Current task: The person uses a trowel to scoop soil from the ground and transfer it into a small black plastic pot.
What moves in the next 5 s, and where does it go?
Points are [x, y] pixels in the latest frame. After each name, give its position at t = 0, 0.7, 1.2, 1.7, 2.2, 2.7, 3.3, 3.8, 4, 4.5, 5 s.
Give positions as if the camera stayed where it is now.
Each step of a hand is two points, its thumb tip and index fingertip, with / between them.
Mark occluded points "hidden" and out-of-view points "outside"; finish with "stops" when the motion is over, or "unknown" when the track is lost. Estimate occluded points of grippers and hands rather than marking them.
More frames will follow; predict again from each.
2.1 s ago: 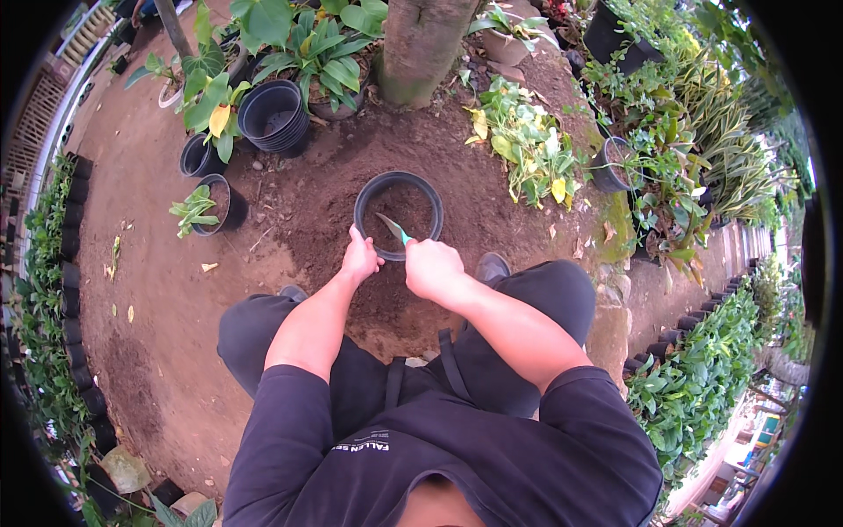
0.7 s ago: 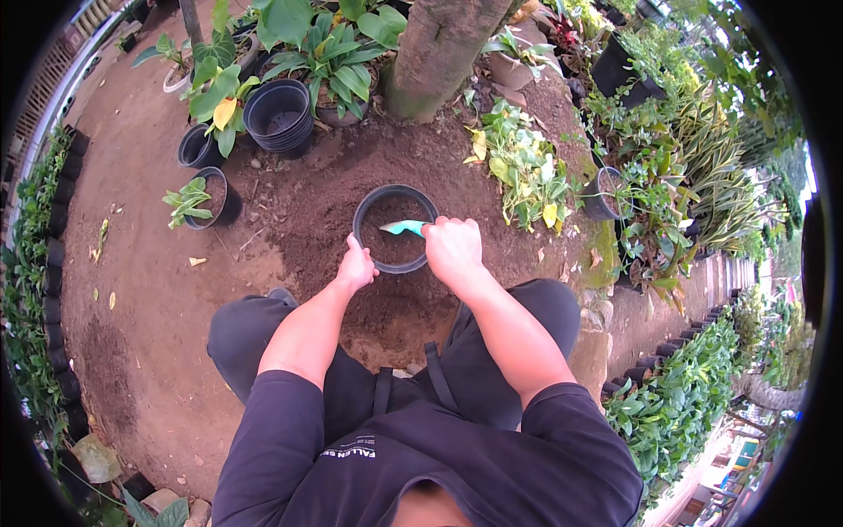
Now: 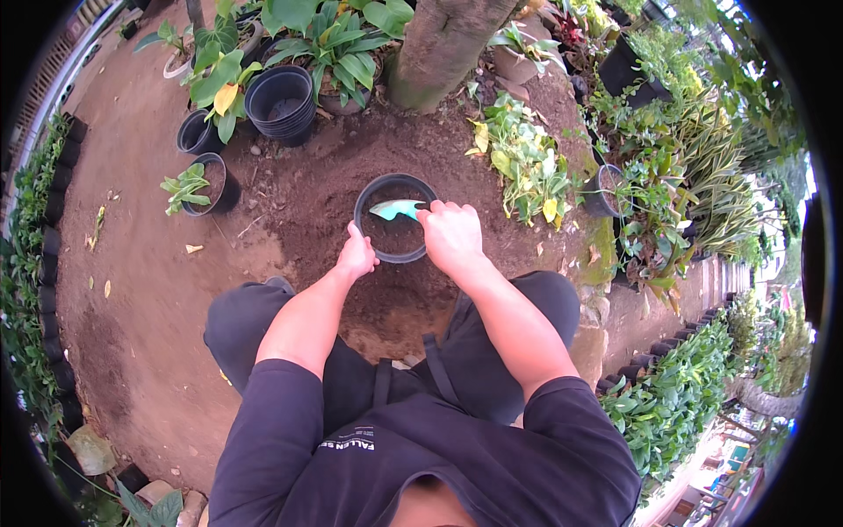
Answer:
teal garden trowel: [404, 208] [428, 202] [446, 197] [414, 225] [412, 214] [412, 217] [409, 236] [412, 241] [434, 218] [424, 233] [415, 243]
left hand: [367, 246]/[353, 223] [372, 231]/[361, 223] [360, 215]/[354, 203] [354, 221]/[349, 207] [358, 219]/[353, 207] [360, 219]/[353, 205] [361, 219]/[355, 207] [360, 216]/[356, 206] [364, 217]/[359, 210] stops
right hand: [429, 225]/[430, 223] [473, 221]/[467, 210] [483, 217]/[480, 208] [442, 244]/[437, 234] [442, 234]/[438, 229] [433, 239]/[434, 234] [428, 263]/[430, 253] [444, 273]/[441, 256] [468, 251]/[473, 234] [447, 243]/[448, 248] [431, 254]/[432, 254]

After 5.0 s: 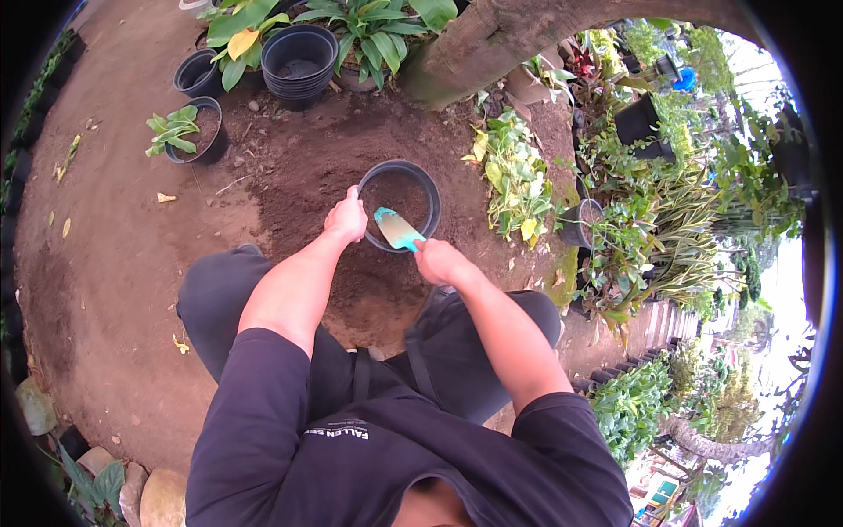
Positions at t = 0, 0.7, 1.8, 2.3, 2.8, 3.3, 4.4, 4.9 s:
teal garden trowel: [404, 236] [413, 218] [426, 223] [414, 210] [424, 201] [420, 219] [412, 228] [405, 237]
left hand: [357, 203]/[352, 193] [359, 202]/[353, 192] [359, 203]/[354, 191] [359, 201]/[353, 189] [361, 205]/[356, 190] [360, 202]/[355, 189] [344, 206]/[338, 186] [348, 204]/[335, 206]
right hand: [419, 250]/[418, 250] [434, 230]/[431, 228] [452, 233]/[442, 226] [443, 219]/[434, 215] [456, 203]/[440, 199] [448, 231]/[440, 226] [431, 249]/[427, 242] [423, 256]/[416, 265]

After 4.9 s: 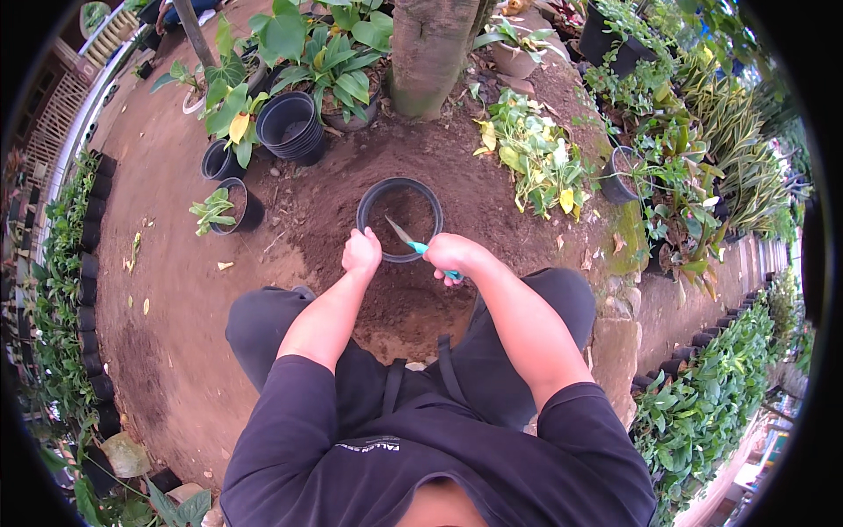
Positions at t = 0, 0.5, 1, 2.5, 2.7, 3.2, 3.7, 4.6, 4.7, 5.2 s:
teal garden trowel: [412, 244] [401, 244] [397, 250] [398, 242] [388, 242] [378, 234] [382, 234] [526, 208] [521, 220] [498, 228]
left hand: [366, 230]/[358, 235] [364, 240]/[352, 224] [368, 239]/[356, 223] [371, 229]/[368, 219] [368, 223]/[371, 217] [366, 223]/[370, 212] [368, 222]/[366, 208] [363, 213]/[354, 196] [354, 221]/[348, 200] [360, 244]/[358, 222]
right hand: [434, 257]/[432, 267] [415, 273]/[415, 274] [418, 283]/[418, 282] [407, 260]/[405, 263] [389, 257]/[388, 258] [371, 249]/[385, 245] [377, 250]/[377, 255] [539, 242]/[545, 240] [532, 251]/[538, 252] [508, 251]/[515, 249]

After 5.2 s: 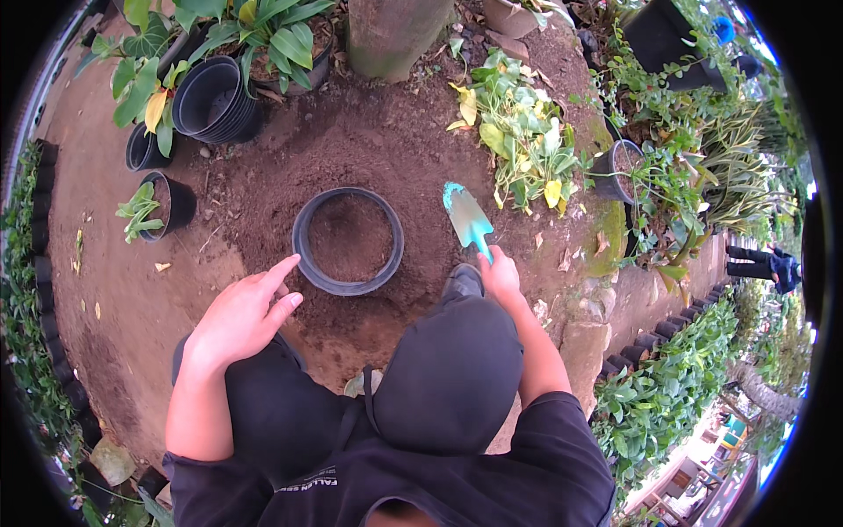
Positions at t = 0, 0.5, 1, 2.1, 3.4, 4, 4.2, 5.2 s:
teal garden trowel: [472, 225] [467, 195] [474, 175] [466, 183] [456, 198] [481, 197] [468, 205] [396, 258]
left hand: [296, 302]/[292, 261] [291, 302]/[294, 252] [300, 302]/[301, 251] [308, 297]/[309, 248] [286, 318]/[284, 269] [254, 310]/[249, 271] [256, 300]/[252, 264] [292, 267]/[283, 255]
right hand: [481, 256]/[490, 251] [478, 226]/[486, 221] [485, 202]/[493, 197] [480, 208]/[486, 202] [459, 223]/[467, 225] [495, 223]/[497, 233] [488, 229]/[490, 241] [418, 277]/[431, 281]

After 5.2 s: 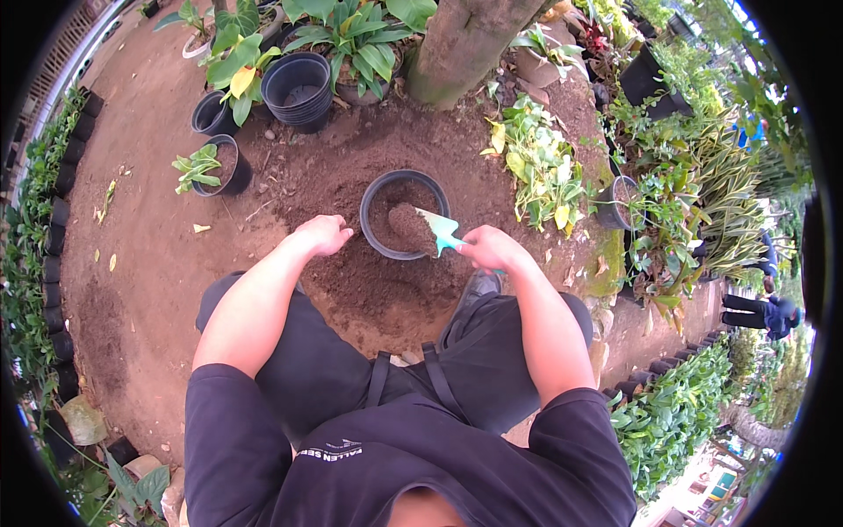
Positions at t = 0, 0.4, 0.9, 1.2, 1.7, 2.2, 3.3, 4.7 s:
teal garden trowel: [443, 233] [435, 233] [437, 237] [434, 240] [440, 213] [434, 210] [415, 217] [428, 212]
left hand: [350, 233]/[339, 225] [355, 216]/[346, 203] [366, 205]/[357, 202] [366, 212]/[354, 211] [364, 222]/[356, 223] [366, 224]/[357, 221] [366, 210]/[356, 210] [363, 233]/[349, 221]
right hand: [459, 249]/[467, 256] [453, 248]/[462, 255] [454, 247]/[467, 263] [455, 247]/[471, 265] [455, 230]/[462, 249] [452, 228]/[454, 244] [431, 237]/[434, 248] [449, 225]/[441, 230]

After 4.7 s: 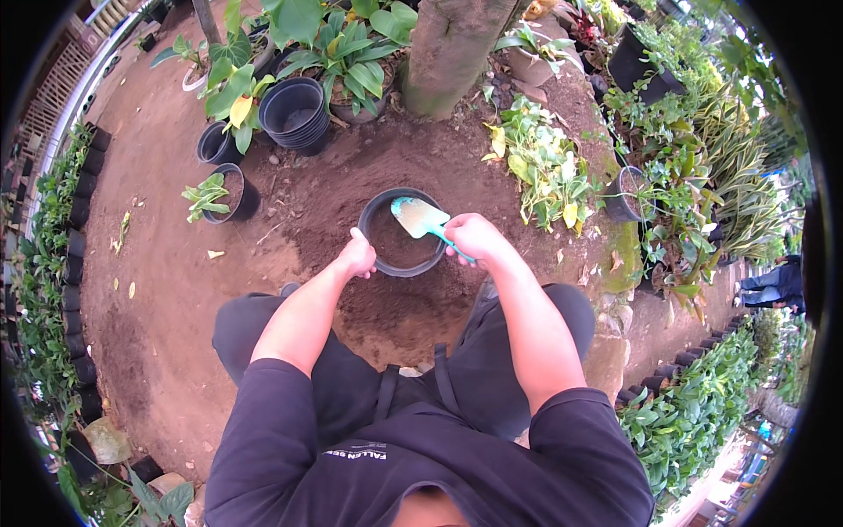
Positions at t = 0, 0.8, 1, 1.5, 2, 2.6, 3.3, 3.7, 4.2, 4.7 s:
teal garden trowel: [428, 223] [428, 225] [424, 225] [427, 225] [429, 226] [427, 238] [416, 229] [410, 227] [432, 225] [431, 232]
left hand: [369, 249]/[355, 238] [370, 248]/[356, 238] [369, 247]/[356, 238] [370, 246]/[353, 236] [370, 247]/[355, 239] [370, 248]/[356, 239] [360, 226]/[353, 226] [368, 251]/[362, 249] [370, 246]/[365, 246] [370, 243]/[363, 246]
right hand: [450, 235]/[443, 240] [446, 235]/[444, 245] [442, 236]/[440, 246] [443, 240]/[441, 244] [446, 249]/[442, 240] [444, 257]/[442, 249] [429, 251]/[430, 237] [426, 246]/[430, 234] [450, 241]/[450, 239] [446, 248]/[445, 250]

